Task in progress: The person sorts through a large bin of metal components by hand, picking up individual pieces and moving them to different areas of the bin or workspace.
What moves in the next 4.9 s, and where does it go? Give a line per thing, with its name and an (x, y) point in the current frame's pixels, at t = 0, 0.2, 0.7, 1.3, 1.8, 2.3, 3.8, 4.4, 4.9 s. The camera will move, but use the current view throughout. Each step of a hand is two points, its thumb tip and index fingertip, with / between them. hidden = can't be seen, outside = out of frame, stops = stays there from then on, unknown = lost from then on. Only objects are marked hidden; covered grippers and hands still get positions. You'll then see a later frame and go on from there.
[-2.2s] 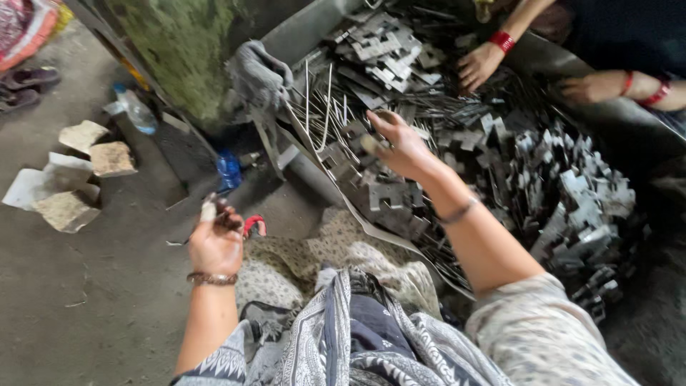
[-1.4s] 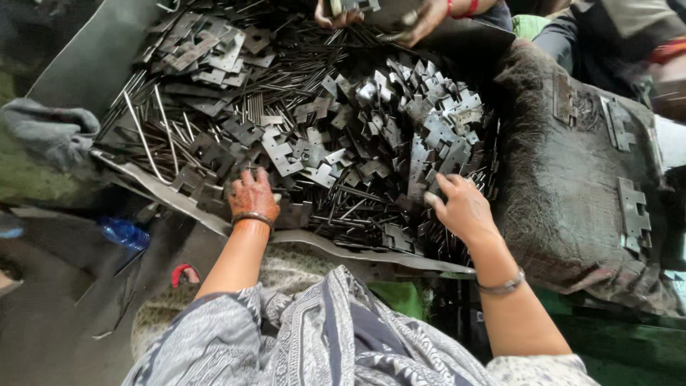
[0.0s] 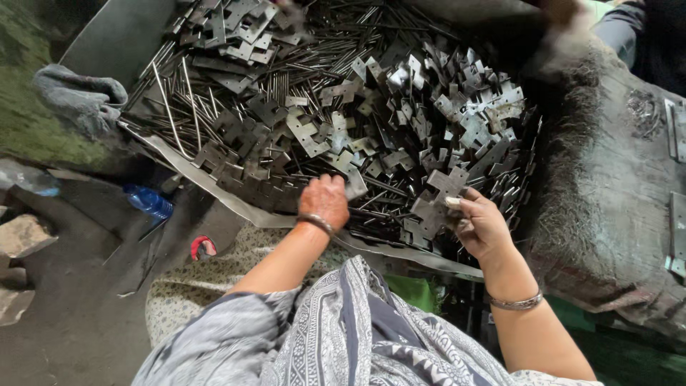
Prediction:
steel hinge leaf: (442, 195) (435, 199) (417, 171) (394, 186) (507, 198) (643, 213) hidden hidden hidden
steel hinge leaf: (352, 184) (321, 176) (319, 194) (385, 193) (499, 201) (633, 211) hidden hidden hidden
steel hinge leaf: hidden hidden hidden hidden hidden hidden (439, 205) (369, 211) (377, 182)
steel hinge leaf: hidden hidden hidden hidden hidden hidden (357, 189) (359, 215) (369, 188)
left hand: (335, 197)/(333, 188) (316, 175)/(315, 168) (325, 177)/(340, 170) (414, 214)/(405, 190) (320, 205)/(332, 192) (320, 182)/(323, 183) (353, 199)/(363, 191) (365, 190)/(387, 188) (392, 207)/(377, 180)
right hand: (450, 200)/(448, 187) (448, 208)/(444, 195) (428, 212)/(419, 201) (418, 221)/(414, 192) unknown

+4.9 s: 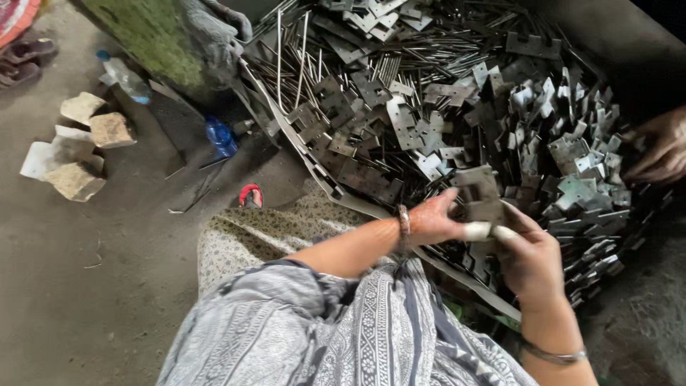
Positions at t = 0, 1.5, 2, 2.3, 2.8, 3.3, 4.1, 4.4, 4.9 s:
steel hinge leaf: (485, 202) outside stops
steel hinge leaf: (472, 204) outside stops
steel hinge leaf: hidden hidden (616, 219) (594, 250) (584, 227) (586, 223) (504, 217) (557, 238) outside
steel hinge leaf: hidden hidden (422, 143) (443, 211) hidden hidden hidden hidden hidden
steel hinge leaf: hidden hidden hidden hidden hidden (470, 196) (491, 212) (547, 236) outside
left hand: (475, 229)/(463, 196) (400, 183)/(403, 170) (421, 178)/(438, 149) (429, 209)/(440, 199) (415, 224)/(436, 201) (416, 201)/(430, 199) (468, 222)/(464, 189) (365, 149)/(365, 147) (389, 149)/(390, 138)
right hand: (499, 233)/(501, 205) (526, 189)/(555, 165) (580, 233)/(594, 217) (583, 258)/(595, 247) (584, 259)/(586, 243) (546, 258)/(549, 234) (501, 242)/(506, 217) (546, 256)/(543, 235) outside

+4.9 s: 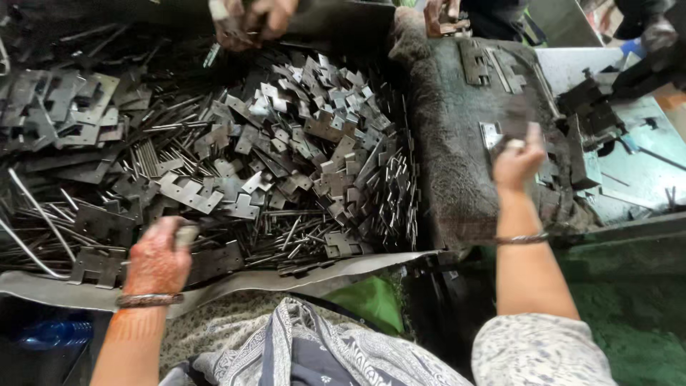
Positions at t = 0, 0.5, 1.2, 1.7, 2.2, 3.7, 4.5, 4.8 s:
steel hinge leaf: (520, 123) (497, 155) (454, 189) (454, 189) (454, 189) (454, 189) hidden hidden
steel hinge leaf: (510, 124) (490, 156) (444, 191) (444, 191) (444, 191) (444, 191) hidden hidden
steel hinge leaf: hidden hidden (320, 186) (297, 191) (267, 203) (454, 138) (453, 167) (453, 167)
steel hinge leaf: hidden hidden hidden (243, 233) (195, 257) (449, 141) (447, 169) (447, 169)
steel hinge leaf: hidden hidden hidden hidden hidden (149, 255) (105, 251) (193, 223)
left hand: (187, 236)/(181, 225) (178, 234)/(170, 216) (281, 256)/(273, 253) (255, 229)/(255, 221) (219, 232)/(215, 218) (201, 279)/(154, 262) (57, 259)/(69, 247) (194, 229)/(191, 218)
right hand: (516, 141)/(524, 123) (503, 145)/(508, 143) (330, 184)/(333, 152) (342, 171)/(337, 153) (299, 177)/(288, 173) (464, 149)/(469, 139) (315, 205)/(310, 162) (322, 220)/(306, 167)

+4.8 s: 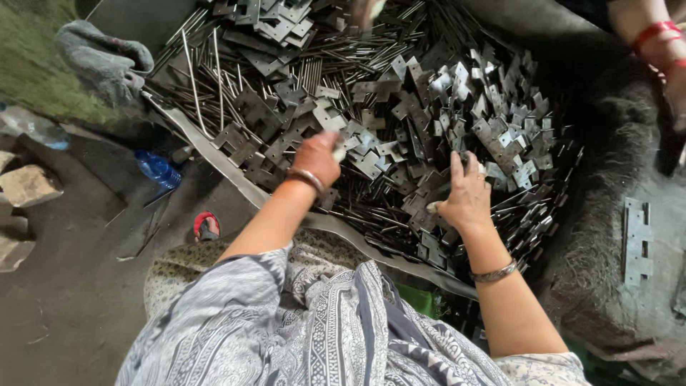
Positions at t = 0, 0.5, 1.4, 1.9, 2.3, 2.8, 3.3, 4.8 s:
steel hinge leaf: hidden (316, 154) (342, 189) (372, 192) (543, 193) (658, 235) (640, 244) (640, 244)
steel hinge leaf: hidden hidden (490, 169) (382, 192) (556, 194) (670, 238) (652, 247) (652, 247)
steel hinge leaf: hidden hidden hidden hidden hidden (370, 166) (395, 173) (326, 193)
left hand: (333, 150)/(334, 139) (301, 160)/(305, 159) (350, 170)/(363, 161) (392, 195)/(398, 182) (287, 180)/(271, 166) (330, 171)/(337, 158) (344, 174)/(351, 167) (358, 178)/(363, 166)
right hand: (435, 207)/(455, 153) (438, 199)/(452, 151) (486, 168)/(489, 158) (397, 217)/(389, 184) (552, 211)/(559, 183) (618, 230)/(647, 220) (436, 199)/(425, 162) (439, 210)/(426, 204)

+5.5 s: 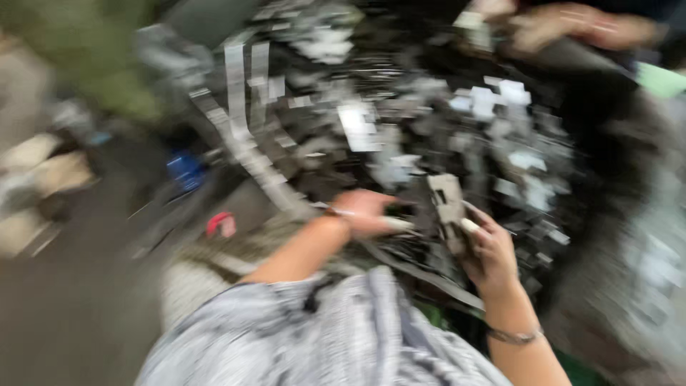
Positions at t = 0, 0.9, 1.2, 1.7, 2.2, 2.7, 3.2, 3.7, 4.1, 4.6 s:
steel hinge leaf: (442, 214) outside outside outside outside outside outside hidden hidden hidden
steel hinge leaf: (452, 212) outside outside outside outside outside outside hidden hidden hidden
steel hinge leaf: hidden hidden (465, 207) (471, 207) (483, 230) (420, 199) (493, 227) (673, 276) (663, 275) hidden
steel hinge leaf: hidden hidden (370, 164) (358, 173) (345, 173) (380, 215) (480, 227) (661, 272) (652, 271) hidden
steel hinge leaf: hidden hidden hidden hidden hidden hidden hidden hidden (388, 178) (361, 198)
left hand: (396, 225)/(386, 201) (346, 186)/(341, 176) (353, 159)/(349, 151) (345, 175)/(350, 166) (335, 174)/(338, 169) (380, 200)/(390, 193) (380, 225)/(370, 214) (341, 204)/(339, 201) (374, 176)/(374, 177) (347, 202)/(347, 198)
right hand: (464, 231)/(457, 202) (652, 267)/(663, 260) (458, 247)/(463, 215) (456, 250)/(451, 230) (502, 222)/(499, 213) (420, 220)/(430, 184) (498, 242)/(493, 214) (630, 276)/(666, 253) (470, 265)/(462, 235) (457, 265)/(436, 247)

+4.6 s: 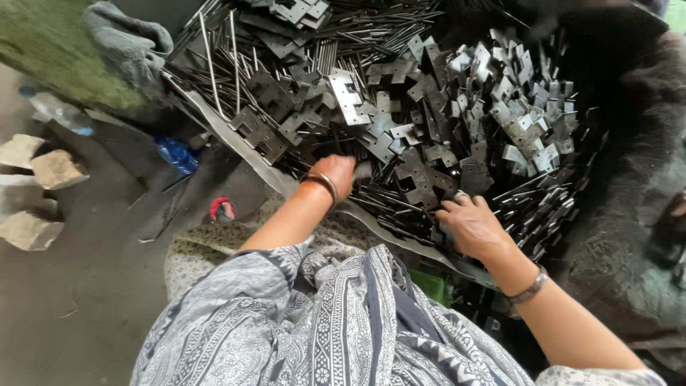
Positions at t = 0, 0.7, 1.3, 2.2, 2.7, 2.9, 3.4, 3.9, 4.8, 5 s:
steel hinge leaf: (359, 170) (344, 148) (346, 180) (596, 147) (664, 194) (658, 215) (658, 215) (658, 215) hidden hidden
steel hinge leaf: (418, 179) (421, 164) (399, 166) (613, 149) (676, 200) (671, 219) (671, 219) (671, 219) hidden hidden
shiny steel hinge leaf: hidden hidden hidden hidden hidden hidden (284, 134) (317, 134) (359, 169) (387, 156)
steel hinge leaf: hidden hidden hidden hidden hidden hidden (489, 126) (456, 208) (377, 189) (404, 157)
left hand: (346, 175)/(345, 171) (345, 157)/(348, 149) (352, 165)/(367, 156) (277, 163)/(267, 151) (292, 143)/(286, 130) (327, 145)/(327, 138) (278, 106)/(287, 96) (320, 131)/(319, 130) (366, 154)/(386, 158) (401, 165)/(397, 155)
right hand: (460, 233)/(438, 216) (409, 190)/(422, 158) (417, 189)/(402, 184) (595, 181)/(621, 158) (612, 206)/(638, 187) (516, 175)/(534, 147) (485, 148)/(484, 118) (476, 222)/(462, 204) (390, 205)/(382, 176) (417, 190)/(407, 160)

